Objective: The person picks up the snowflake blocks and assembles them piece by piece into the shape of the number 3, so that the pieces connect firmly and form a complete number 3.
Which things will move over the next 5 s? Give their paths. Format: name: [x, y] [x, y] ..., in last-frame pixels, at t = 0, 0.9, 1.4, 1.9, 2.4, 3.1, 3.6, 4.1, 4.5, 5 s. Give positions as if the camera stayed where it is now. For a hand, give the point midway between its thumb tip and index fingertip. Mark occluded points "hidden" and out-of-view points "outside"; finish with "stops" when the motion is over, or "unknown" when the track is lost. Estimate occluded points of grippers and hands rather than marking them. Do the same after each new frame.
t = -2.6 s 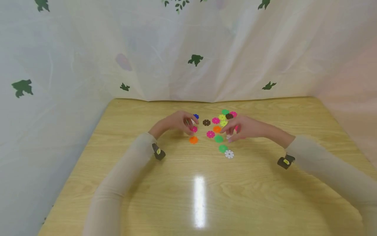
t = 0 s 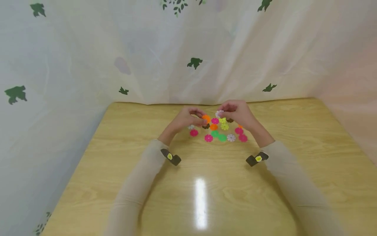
orange snowflake block: [206, 119] [210, 111] [210, 112] [210, 114] [210, 115] [206, 113] stops
white snowflake block: [220, 114] [218, 114] [217, 113] [215, 114] [215, 116] [213, 113] [214, 114] [214, 113] [213, 111] [211, 111]
white snowflake block: [231, 138] [231, 138] [231, 138] [231, 138] [231, 138] [231, 138] [231, 138] [232, 136] [228, 124] [220, 107]
left hand: [208, 119] [210, 111] [210, 112] [210, 114] [211, 115] [208, 113] stops
right hand: [219, 113] [219, 113] [217, 112] [216, 115] [216, 115] [227, 124] [231, 137] [231, 137] [226, 123] [221, 106]

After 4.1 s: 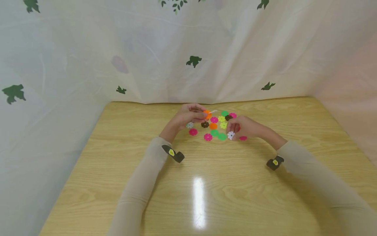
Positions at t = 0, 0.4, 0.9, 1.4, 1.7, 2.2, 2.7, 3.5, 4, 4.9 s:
white snowflake block: [213, 112] [212, 110] [211, 110] [210, 110] [211, 111] [210, 111] [210, 112] [210, 113] [210, 116] [206, 116]
white snowflake block: [231, 135] [227, 123] [219, 106] [218, 107] [217, 109] [216, 109] [217, 109] [216, 110] [213, 110] [209, 109]
right hand: [231, 136] [225, 122] [220, 105] [220, 106] [218, 107] stops

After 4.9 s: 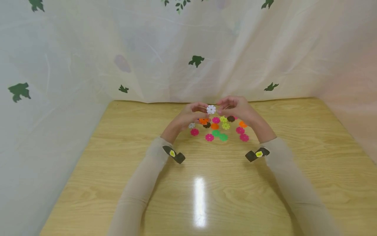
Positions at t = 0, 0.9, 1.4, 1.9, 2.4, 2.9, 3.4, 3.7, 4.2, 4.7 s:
green snowflake block: [224, 137] [224, 137] [223, 136] [221, 129] [220, 108] [218, 106] [218, 107] [217, 107] [214, 107] [212, 107]
right hand: [218, 109] [224, 136] [223, 137] [221, 131] [217, 109] [217, 108] [216, 109] [215, 109] [213, 108] [211, 109]

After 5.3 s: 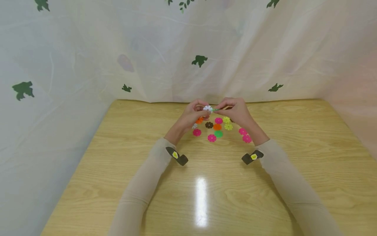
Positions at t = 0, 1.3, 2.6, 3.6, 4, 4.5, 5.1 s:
orange snowflake block: [200, 121] [199, 119] [199, 118] [194, 114] stops
white snowflake block: [208, 109] [208, 107] [207, 105] [201, 101] stops
green snowflake block: [214, 109] [214, 109] [213, 108] [206, 103] [206, 102] [205, 103] [209, 103]
pink snowflake block: [247, 138] [247, 138] [247, 138] [247, 138] [246, 138] [244, 138] [233, 134]
left hand: [210, 109] [209, 108] [209, 107] [204, 101] [203, 101] [204, 102] [206, 103]
right hand: [215, 110] [214, 110] [214, 108] [240, 131] [246, 138] [244, 139] [235, 133]

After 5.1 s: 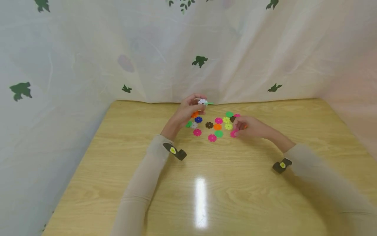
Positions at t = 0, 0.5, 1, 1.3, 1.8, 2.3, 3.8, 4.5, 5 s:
orange snowflake block: [196, 115] [197, 114] [196, 114] [197, 113] [197, 114] [197, 114] [200, 115] [199, 118] [201, 121]
pink snowflake block: [234, 134] [225, 104] [221, 101] [220, 101] [218, 103] stops
left hand: [206, 103] [207, 102] [206, 101] [207, 101] [209, 101] [210, 102] [210, 101] [209, 103] [215, 103]
right hand: [235, 133] [225, 104] [221, 100] stops

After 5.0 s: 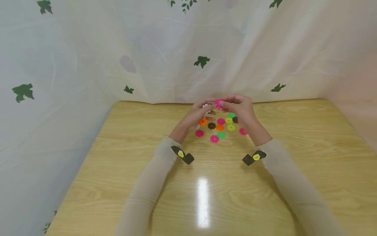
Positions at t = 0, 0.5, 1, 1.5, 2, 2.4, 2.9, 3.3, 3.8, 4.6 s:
pink snowflake block: [219, 104] [216, 102] [215, 101] [216, 102] [216, 103] [215, 103] [212, 102] stops
green snowflake block: [221, 135] [221, 135] [221, 135] [221, 135] [222, 135] [222, 134] [219, 114] [221, 106] [220, 104] [217, 105]
right hand: [221, 101] [224, 105] [223, 127] [221, 135] [222, 136] [222, 133] [219, 113] [222, 105] [223, 105] [219, 106]

